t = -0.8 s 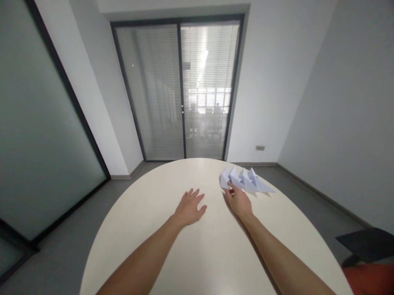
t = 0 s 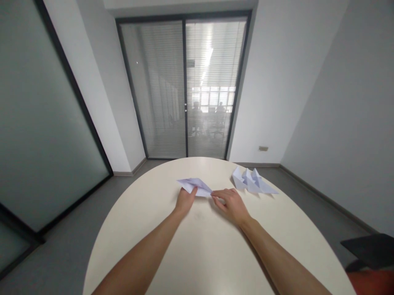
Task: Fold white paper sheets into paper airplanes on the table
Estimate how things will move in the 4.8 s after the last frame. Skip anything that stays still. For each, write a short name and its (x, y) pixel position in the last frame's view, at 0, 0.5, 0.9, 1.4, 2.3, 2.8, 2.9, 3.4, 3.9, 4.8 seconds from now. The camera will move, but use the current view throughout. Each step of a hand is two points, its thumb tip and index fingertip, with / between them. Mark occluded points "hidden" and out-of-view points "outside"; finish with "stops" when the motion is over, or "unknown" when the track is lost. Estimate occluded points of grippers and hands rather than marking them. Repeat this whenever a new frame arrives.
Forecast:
white paper boat: (195, 187) (203, 190) (203, 192) (201, 190) (212, 192) (214, 193) (214, 193) (214, 192) (207, 199) (208, 188)
left hand: (198, 186)/(196, 183) (199, 188)/(199, 182) (199, 189)/(199, 186) (195, 188)/(185, 171) (199, 196)/(196, 180) (200, 190)/(199, 191) (198, 189)/(198, 190) (195, 185)/(196, 185) (188, 181)/(190, 182) (194, 185)/(192, 184)
right hand: (215, 197)/(210, 197) (211, 201)/(211, 192) (213, 202)/(211, 199) (215, 196)/(215, 199) (230, 183)/(229, 186) (231, 183)/(230, 184) (231, 183)/(230, 185) (233, 182)/(232, 185) (220, 192)/(217, 188) (223, 193)/(218, 187)

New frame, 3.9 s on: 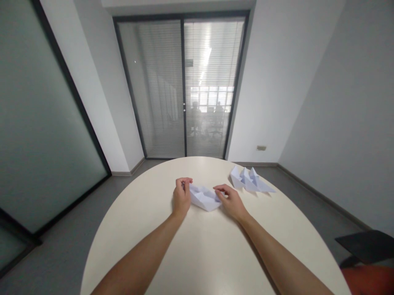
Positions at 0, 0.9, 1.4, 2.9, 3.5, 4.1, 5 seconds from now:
white paper boat: (205, 197) (206, 187) (208, 188) (199, 180) (205, 186) (205, 188) (214, 205)
left hand: (186, 180)/(188, 181) (192, 184)/(190, 183) (196, 186)/(194, 184) (186, 180)/(184, 180) (188, 181)/(187, 180) (188, 180)/(187, 179) (205, 186)/(205, 188)
right hand: (217, 191)/(215, 187) (221, 192)/(216, 185) (225, 190)/(222, 184) (228, 183)/(229, 186) (220, 188)/(229, 175) (226, 183)/(229, 174) (223, 184)/(220, 183)

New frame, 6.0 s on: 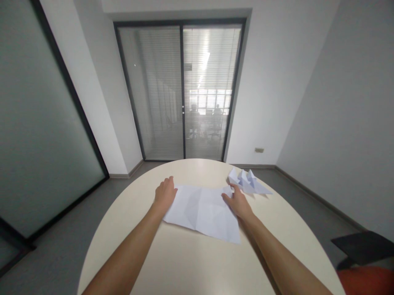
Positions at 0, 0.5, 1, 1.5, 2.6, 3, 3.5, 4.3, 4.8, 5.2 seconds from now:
white paper boat: (202, 211) (200, 215) (201, 220) stops
white paper boat: (234, 178) (233, 181) (214, 173) (205, 189) (204, 189) (207, 189) (210, 185) (208, 185) (206, 183) (201, 180)
left hand: (176, 188)/(175, 180) (201, 215)/(202, 201) (206, 189)/(201, 184) (200, 185)/(201, 187) (196, 190)/(183, 175) (197, 190)/(189, 179) (194, 183)/(189, 177) (192, 179)/(194, 181) (187, 182)/(189, 181) (182, 181)/(184, 179)
right hand: (223, 194)/(228, 185) (235, 191)/(241, 185) (222, 192)/(219, 190) (214, 197)/(213, 191) (220, 190)/(219, 193) (226, 185)/(225, 187) (232, 183)/(230, 184) (220, 193)/(218, 187) (223, 186)/(223, 187) (226, 187)/(226, 189)

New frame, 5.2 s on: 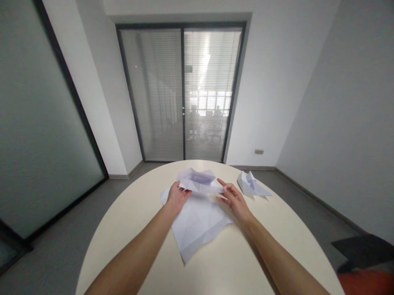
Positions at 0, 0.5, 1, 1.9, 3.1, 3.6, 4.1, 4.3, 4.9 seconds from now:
white paper boat: (199, 182) (199, 185) (205, 186) (200, 196) (195, 217) (196, 222) stops
white paper boat: (246, 184) (246, 184) (246, 184) (246, 184) (245, 184) (204, 186) (205, 191) (205, 192) (200, 190)
left hand: (180, 182)/(183, 181) (181, 180)/(182, 179) (186, 179)/(189, 179) (174, 174)/(179, 171) (190, 196)/(189, 189) (204, 185)/(204, 186) (201, 184)/(205, 186) (201, 184)/(205, 186) (195, 179)/(199, 188)
right hand: (224, 189)/(224, 191) (222, 187)/(216, 191) (220, 194)/(222, 184) (222, 195)/(219, 196) (252, 196)/(252, 189) (215, 202)/(207, 200) (211, 203)/(211, 196) (212, 202)/(211, 196) (208, 207)/(206, 198)

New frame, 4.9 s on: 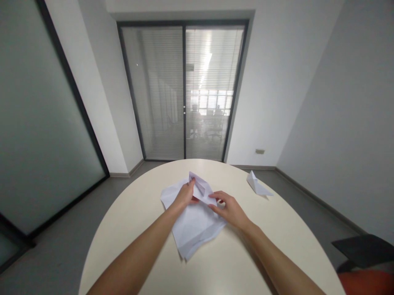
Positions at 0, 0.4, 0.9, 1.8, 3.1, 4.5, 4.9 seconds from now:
white paper boat: (202, 189) (202, 190) (206, 188) (210, 191) (211, 190) (215, 189) (216, 188)
left hand: (197, 178)/(200, 187) (195, 175)/(196, 178) (201, 176)/(198, 175) (207, 185)/(208, 182) (196, 189)/(188, 173) (196, 185)/(199, 183) (198, 185)/(201, 185)
right hand: (210, 205)/(208, 197) (210, 207)/(209, 194) (212, 202)/(211, 192) (215, 200)/(215, 191) (231, 186)/(230, 187) (231, 187)/(233, 181) (235, 188)/(244, 181)

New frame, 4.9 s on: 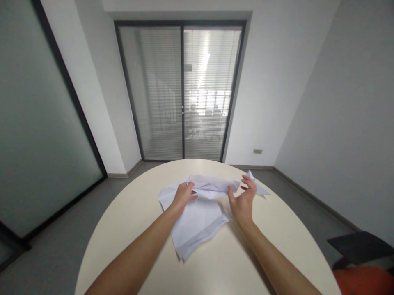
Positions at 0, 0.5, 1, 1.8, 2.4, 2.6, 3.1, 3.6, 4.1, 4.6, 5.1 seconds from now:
white paper boat: (196, 244) (196, 244) (196, 244) (196, 244) (196, 244) (196, 244) (196, 244) (196, 244) (196, 244) (196, 244) (199, 259)
white paper boat: (195, 219) (195, 219) (195, 219) (195, 219) (195, 219) (195, 219) (195, 219) (195, 219) (195, 219) (195, 219) (191, 253)
white paper boat: (212, 186) (230, 192) (225, 188) (202, 182) (196, 183) (200, 181) (204, 182) (204, 196) (195, 205) (194, 215) (191, 224)
left hand: (195, 184)/(198, 184) (211, 191)/(213, 194) (206, 192)/(209, 192) (180, 174)/(186, 171) (176, 169)/(184, 169) (180, 169)/(188, 167) (183, 166)/(187, 166) (184, 166)/(186, 166) (176, 176)/(173, 173) (191, 197)/(187, 186) (203, 209)/(197, 198)
right hand: (231, 187)/(240, 179) (211, 199)/(207, 194) (213, 200)/(206, 199) (219, 203)/(209, 202) (214, 204)/(213, 202) (212, 197)/(227, 180) (215, 193)/(228, 179) (226, 193)/(228, 186) (215, 203)/(220, 181) (218, 208)/(210, 191) (210, 205)/(208, 198)

